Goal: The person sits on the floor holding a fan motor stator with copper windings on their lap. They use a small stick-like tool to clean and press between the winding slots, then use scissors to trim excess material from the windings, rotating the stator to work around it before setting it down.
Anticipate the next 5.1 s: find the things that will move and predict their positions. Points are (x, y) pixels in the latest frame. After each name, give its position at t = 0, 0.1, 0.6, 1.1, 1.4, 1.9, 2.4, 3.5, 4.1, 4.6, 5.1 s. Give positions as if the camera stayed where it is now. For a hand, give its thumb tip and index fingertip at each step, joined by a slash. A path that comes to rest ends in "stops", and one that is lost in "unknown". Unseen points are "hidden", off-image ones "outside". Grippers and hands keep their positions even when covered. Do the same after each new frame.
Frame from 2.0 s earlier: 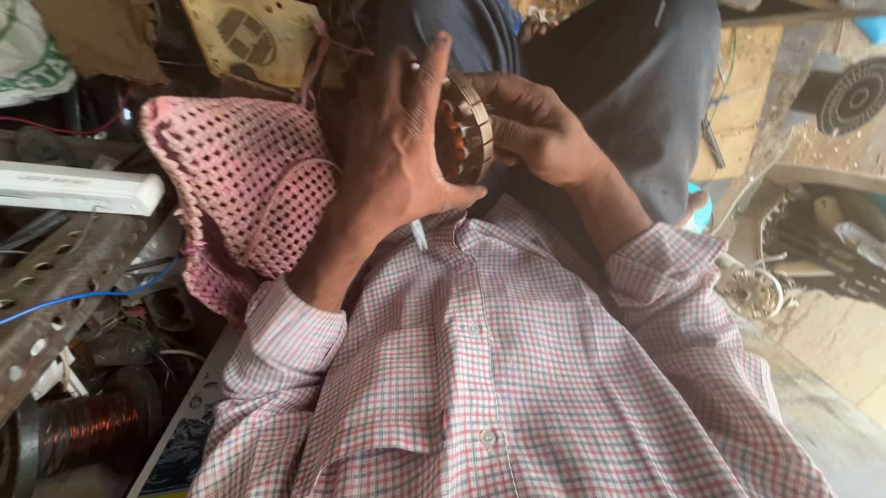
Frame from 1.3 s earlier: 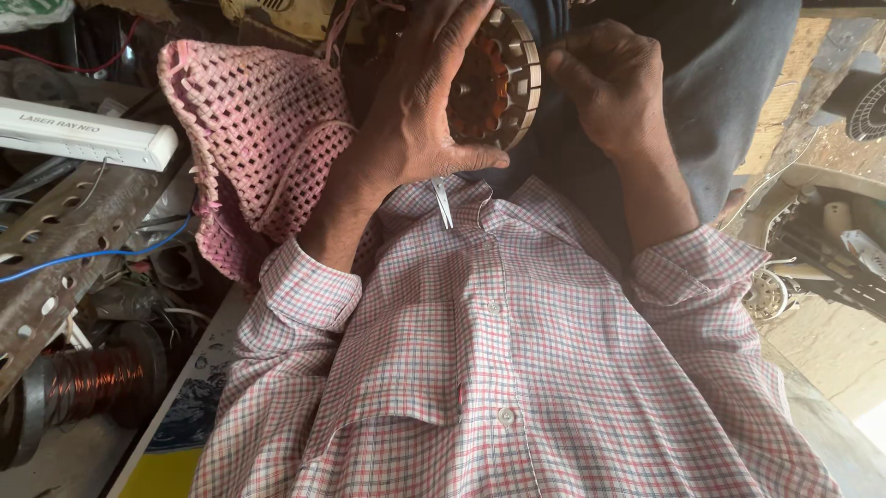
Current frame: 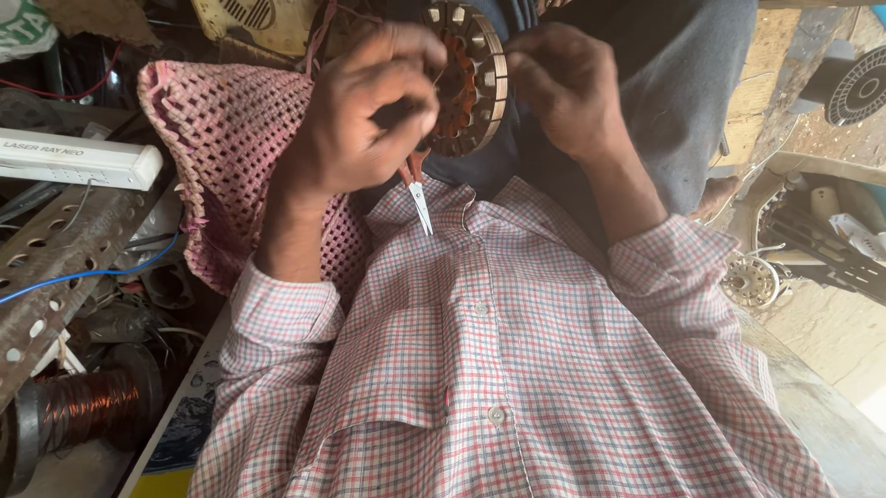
left hand: (433, 116)/(418, 115) (426, 167)/(415, 162) (460, 61)/(449, 12) (463, 66)/(462, 61) (459, 62)/(460, 54) (457, 62)/(457, 51) (455, 58)/(453, 50) (455, 51)/(455, 39) (450, 52)/(443, 41) (435, 54)/(434, 43) (381, 28)/outside
right hand: (510, 49)/(503, 41) (524, 58)/(530, 27) (492, 103)/(493, 104) (454, 97)/(452, 32) (442, 127)/(441, 90) (427, 127)/(438, 34) (430, 112)/(481, 47) (412, 132)/(423, 49) (461, 71)/(478, 35) outside outside

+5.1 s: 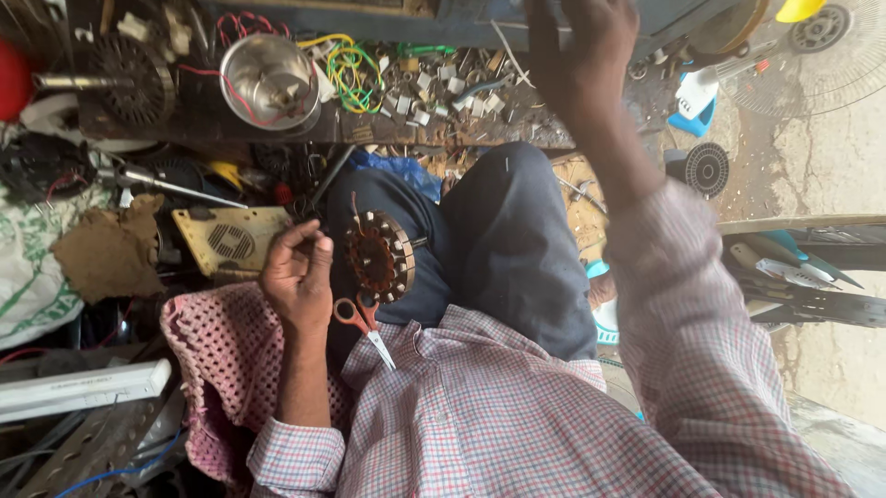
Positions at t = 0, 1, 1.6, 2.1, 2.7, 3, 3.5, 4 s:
left hand: (329, 236)/(315, 219) (416, 293)/(414, 287) (389, 249)/(390, 251) (364, 210)/(343, 208) (390, 231)/(386, 229) (399, 242)/(390, 233) (380, 250)/(369, 246) (380, 247)/(366, 250)
right hand: (541, 3)/(534, 8) (424, 292)/(431, 281) (412, 270)/(404, 255) (416, 266)/(409, 240) (407, 230)/(407, 219) (407, 234)/(411, 224) (430, 235)/(405, 239) (428, 239)/(409, 245)

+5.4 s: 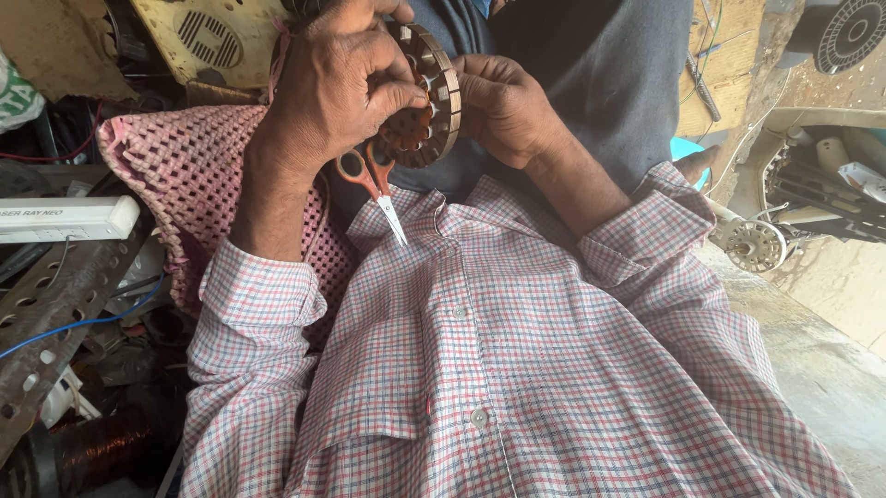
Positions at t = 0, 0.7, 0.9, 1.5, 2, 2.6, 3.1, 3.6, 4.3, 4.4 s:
left hand: (422, 96)/(394, 88) (410, 101)/(400, 92) (400, 89)/(386, 90) (399, 84)/(382, 83) (392, 77)/(388, 72) (422, 74)/(406, 75) (397, 85)/(381, 87) (398, 84)/(384, 92) (405, 92)/(394, 95) (415, 90)/(404, 94)
right hand: (453, 76)/(433, 81) (458, 69)/(440, 75) (444, 73)/(432, 82) (464, 64)/(449, 63) (426, 85)/(431, 64) (457, 73)/(466, 71) (455, 118)/(446, 86) stops

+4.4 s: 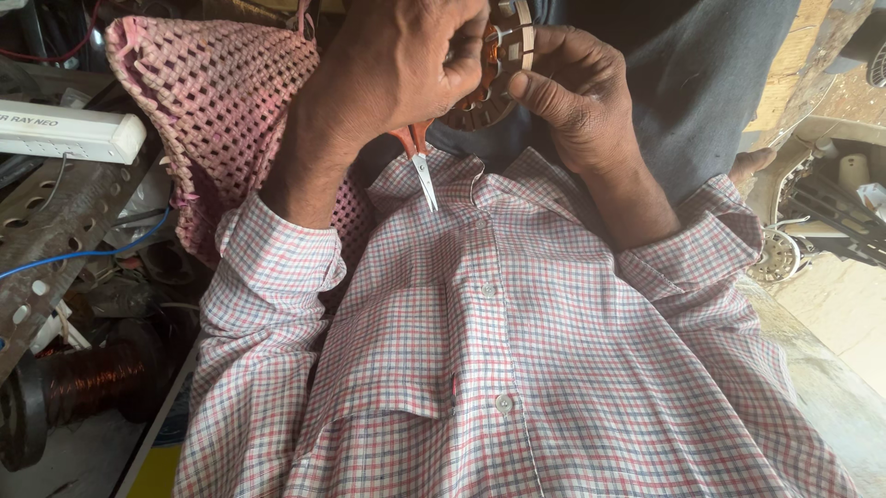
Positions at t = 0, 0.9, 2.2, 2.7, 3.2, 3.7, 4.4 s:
round fan motor stator with copper windings: (491, 57) (490, 57) (479, 47) (488, 58) (539, 74) (473, 89) (474, 105)
left hand: (471, 40)/(460, 43) (476, 34)/(463, 32) (483, 144)/outside (531, 151)/(450, 2) (506, 64)/(493, 61) (344, 42)/outside (388, 69)/(443, 16)
right hand: (516, 84)/(512, 42) (542, 46)/(506, 39) (496, 45)/(499, 26) outside (571, 42)/(572, 14) (548, 179)/(562, 66) (499, 145)/(500, 123)

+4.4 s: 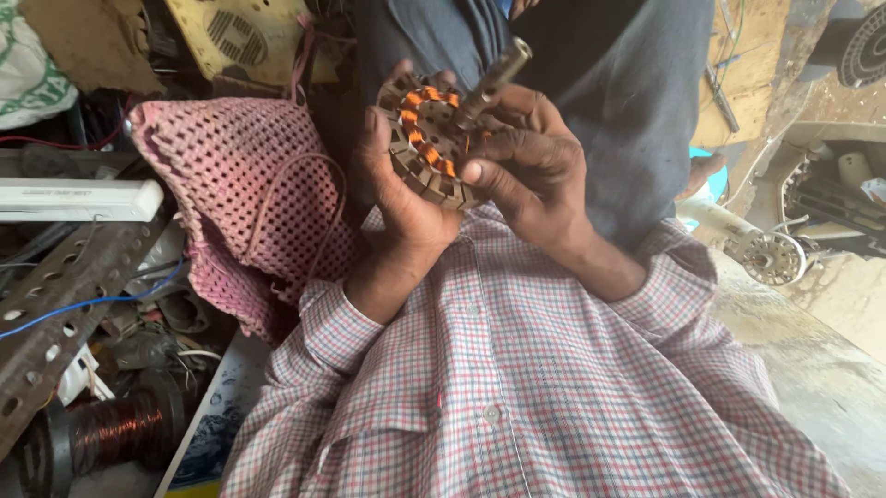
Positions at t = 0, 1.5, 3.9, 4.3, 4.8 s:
round fan motor stator with copper windings: (438, 141) (452, 138) (497, 150) (514, 81) (506, 34)
left hand: (363, 119)/(409, 70) (385, 109)/(440, 56) unknown
right hand: (465, 174)/(464, 155) (542, 96)/(545, 69) (519, 92)/(505, 97) (538, 61)/(546, 27) (518, 29)/(506, 13)

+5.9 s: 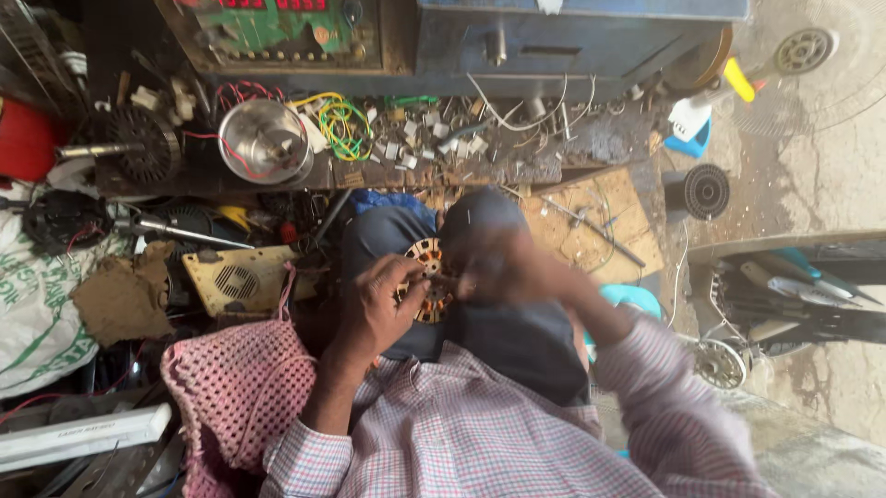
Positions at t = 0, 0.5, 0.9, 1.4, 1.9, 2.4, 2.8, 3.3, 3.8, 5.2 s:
round fan motor stator with copper windings: (426, 279) (426, 279) (430, 282) (454, 331) stops
orange-handled scissors: (373, 369) (373, 369) (359, 376) (363, 362) (438, 371) (390, 352) (432, 351) (439, 349) (443, 358) (435, 362)
left hand: (426, 281)/(418, 268) (340, 349)/(320, 324) (358, 383)/(361, 357) (367, 370)/(359, 355) (432, 379)/(425, 356) (405, 365)/(400, 326) (425, 372)/(435, 346) (438, 360)/(444, 339) (442, 369)/(450, 340) (430, 368)/(436, 333)
right hand: (459, 290)/(448, 258) (503, 266)/(492, 233) (446, 279)/(456, 262) (437, 285)/(449, 275) (449, 408)/(453, 384) (470, 357)/(475, 335) (453, 350)/(454, 332) stops

